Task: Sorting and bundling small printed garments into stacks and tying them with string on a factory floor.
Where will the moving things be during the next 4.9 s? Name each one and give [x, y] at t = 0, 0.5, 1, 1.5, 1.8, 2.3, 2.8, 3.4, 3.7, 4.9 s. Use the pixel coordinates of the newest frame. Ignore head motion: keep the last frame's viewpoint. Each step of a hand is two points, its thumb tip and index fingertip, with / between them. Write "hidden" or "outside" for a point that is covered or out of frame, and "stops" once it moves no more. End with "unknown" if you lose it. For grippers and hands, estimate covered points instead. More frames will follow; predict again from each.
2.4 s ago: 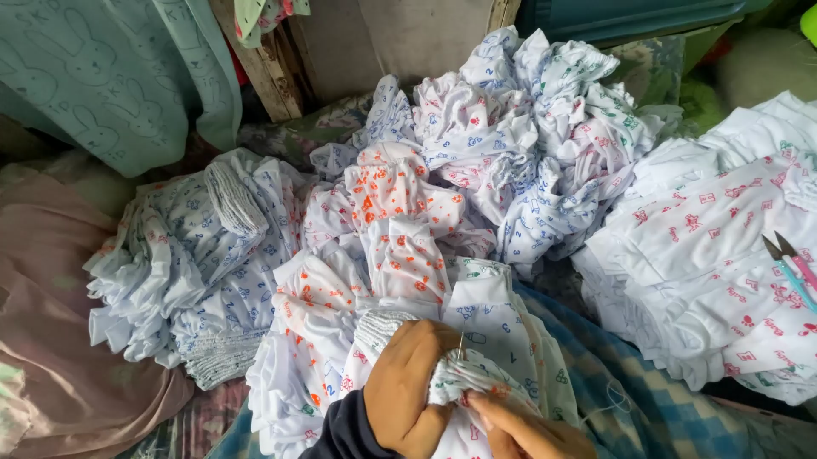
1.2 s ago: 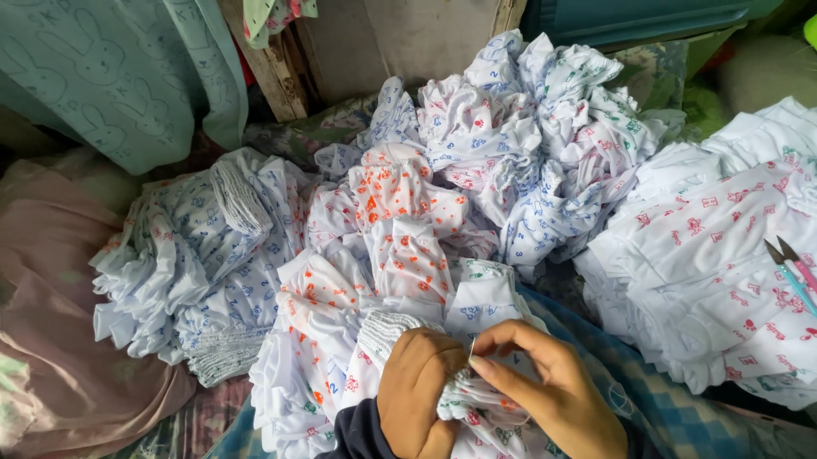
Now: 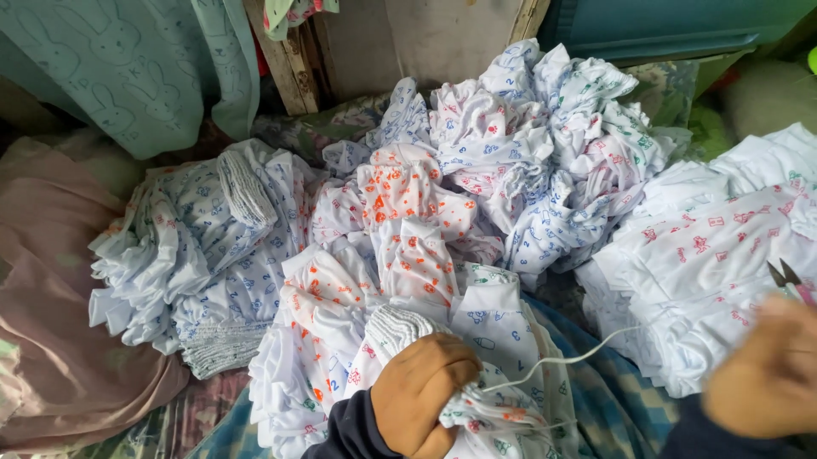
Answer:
bundle of blue, green and red printed baby pants: [472, 385] [471, 389] [476, 391] [481, 402] [487, 401] [493, 405] [485, 401] [489, 408] [481, 406] [471, 400]
needle with white string: hidden [484, 363] [516, 362] [609, 358] [558, 349] [523, 361] [529, 374] [545, 388] [537, 380] hidden
left hand: [463, 417]/[479, 372] [465, 406]/[482, 349] [461, 413]/[475, 368] [458, 430]/[476, 385] [470, 413]/[492, 364] [484, 434]/[503, 385] [482, 434]/[498, 378] [490, 451]/[495, 412] [476, 435]/[485, 386] [478, 426]/[487, 383]

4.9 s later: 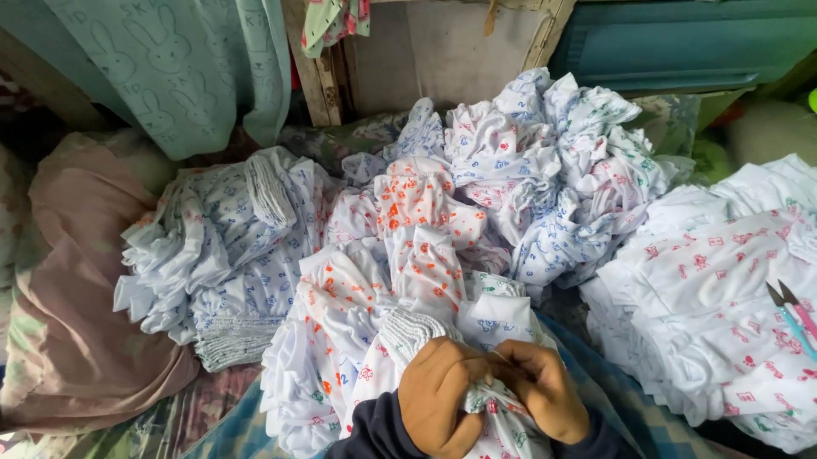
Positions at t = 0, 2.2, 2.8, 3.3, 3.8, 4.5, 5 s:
bundle of blue, green and red printed baby pants: [479, 389] [487, 386] [494, 397] [498, 395] [492, 393] [488, 376] [488, 376]
pink and blue thread snips: [798, 319] [798, 319] [807, 306] outside [545, 428] [524, 426] [524, 421]
needle with white string: hidden hidden [724, 377] [724, 377] [727, 372] [674, 388] [670, 391]
left hand: [484, 413]/[494, 373] [453, 422]/[468, 386] [463, 426]/[467, 425] [471, 424]/[477, 413] [485, 380]/[481, 383] stops

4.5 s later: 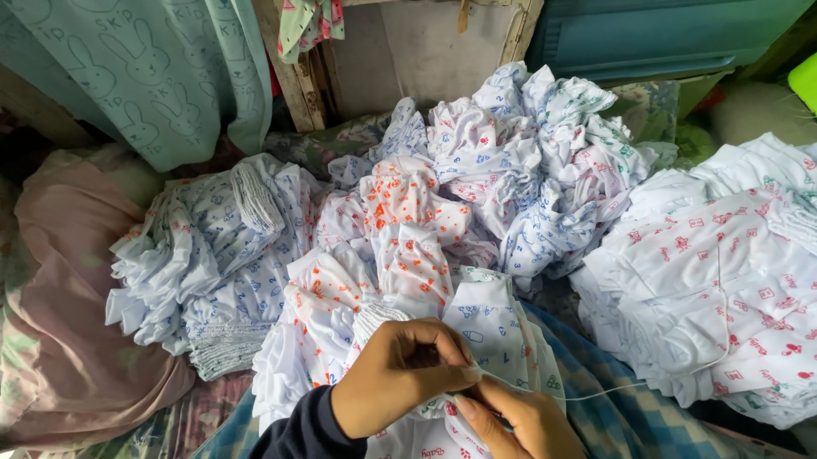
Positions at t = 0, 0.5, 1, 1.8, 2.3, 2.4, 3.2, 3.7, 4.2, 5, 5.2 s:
pink and blue thread snips: [500, 418] [502, 413] [504, 414] [616, 392] [671, 401] [645, 415] [659, 419] [670, 409] [711, 412] [641, 378] [640, 366]
needle with white string: [664, 377] [660, 381] [662, 377] [624, 366] [605, 330] [606, 330] [598, 331] [597, 334] [595, 341] [590, 339] [590, 334]
left hand: [468, 378]/[461, 380] [469, 374]/[461, 376] [464, 361]/[461, 360] [523, 349]/[526, 350] [555, 360]/[556, 357] [547, 356]/[551, 355] [557, 386]/[560, 391] [560, 390]/[558, 387] [545, 371]/[549, 368] [545, 350]/[542, 359] [539, 353]/[537, 362]
right hand: [470, 414]/[461, 398] [470, 406]/[455, 402] [479, 416]/[471, 418] [538, 384]/[538, 384] [581, 370]/[579, 350] [566, 392]/[560, 378] [557, 425]/[604, 426] [561, 422]/[614, 424] [586, 405]/[627, 413] [566, 383]/[558, 366] [564, 384]/[559, 368]

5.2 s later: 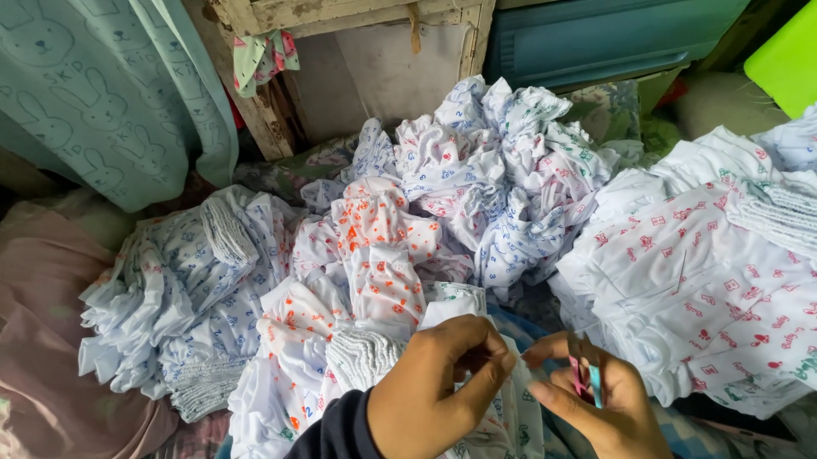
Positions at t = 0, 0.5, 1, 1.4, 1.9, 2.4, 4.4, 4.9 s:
bundle of blue, green and red printed baby pants: [431, 382] [431, 382] [431, 382] [431, 382] [431, 382] [431, 382] [431, 382] [452, 398]
pink and blue thread snips: [586, 375] [582, 393] [607, 394] [650, 395] [573, 390] [583, 389] [763, 428] [785, 326]
needle with white string: [574, 334] [584, 340] [576, 335] [571, 336] [565, 335] [555, 336] [567, 342] [572, 347]
left hand: [501, 366]/[500, 376] [501, 361]/[500, 371] [482, 354]/[479, 358] [477, 347]/[472, 358] [486, 347]/[481, 361] [474, 342]/[471, 354] [565, 417]/[555, 406] [411, 456]/[441, 372]
right hand: [538, 392]/[533, 376] [531, 400]/[526, 395] [555, 404]/[553, 398] [586, 402]/[584, 381] [544, 411]/[523, 406] [560, 400]/[554, 409] [735, 423]/[708, 416] [742, 334]/[793, 307]

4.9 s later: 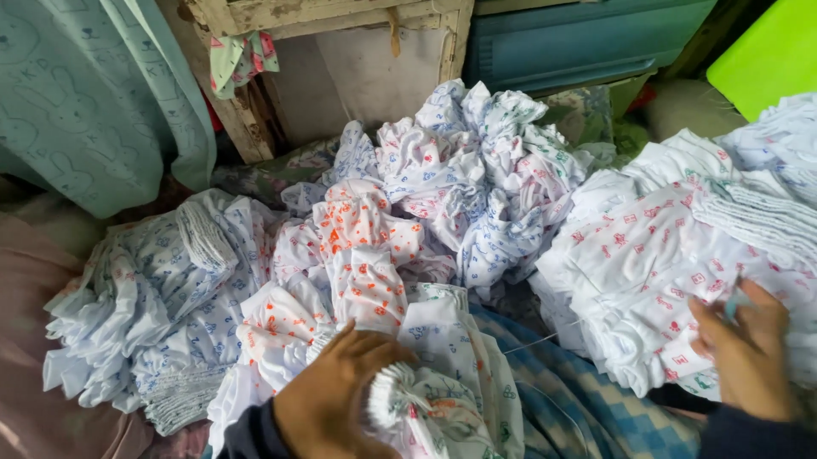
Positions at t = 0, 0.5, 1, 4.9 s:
bundle of blue, green and red printed baby pants: [428, 389] [430, 388] [430, 392] [142, 245]
stack of baby pants with orange print on top: [313, 326] [313, 326] [313, 326] [345, 381]
pink and blue thread snips: [734, 303] [681, 291] stops
left hand: [390, 451]/[416, 366] [392, 396]/[374, 349] [396, 401]/[376, 363] [270, 343]/[254, 331]
right hand: [696, 313]/[739, 286] [730, 408]/[744, 423] [712, 387]/[704, 403] unknown

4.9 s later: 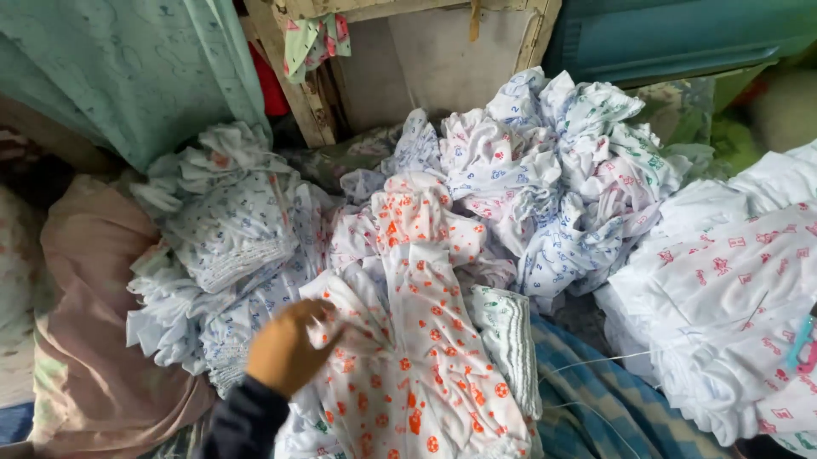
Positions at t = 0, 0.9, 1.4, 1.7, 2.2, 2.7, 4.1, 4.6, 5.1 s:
stack of baby pants with orange print on top: [408, 376] [399, 382] [408, 377] [402, 380] [409, 382] [384, 356] [406, 317] [408, 346] [416, 347]
left hand: [337, 325]/[322, 310] [307, 447]/outside outside outside/[428, 438] outside/[414, 453] [386, 450]/[377, 407] unknown

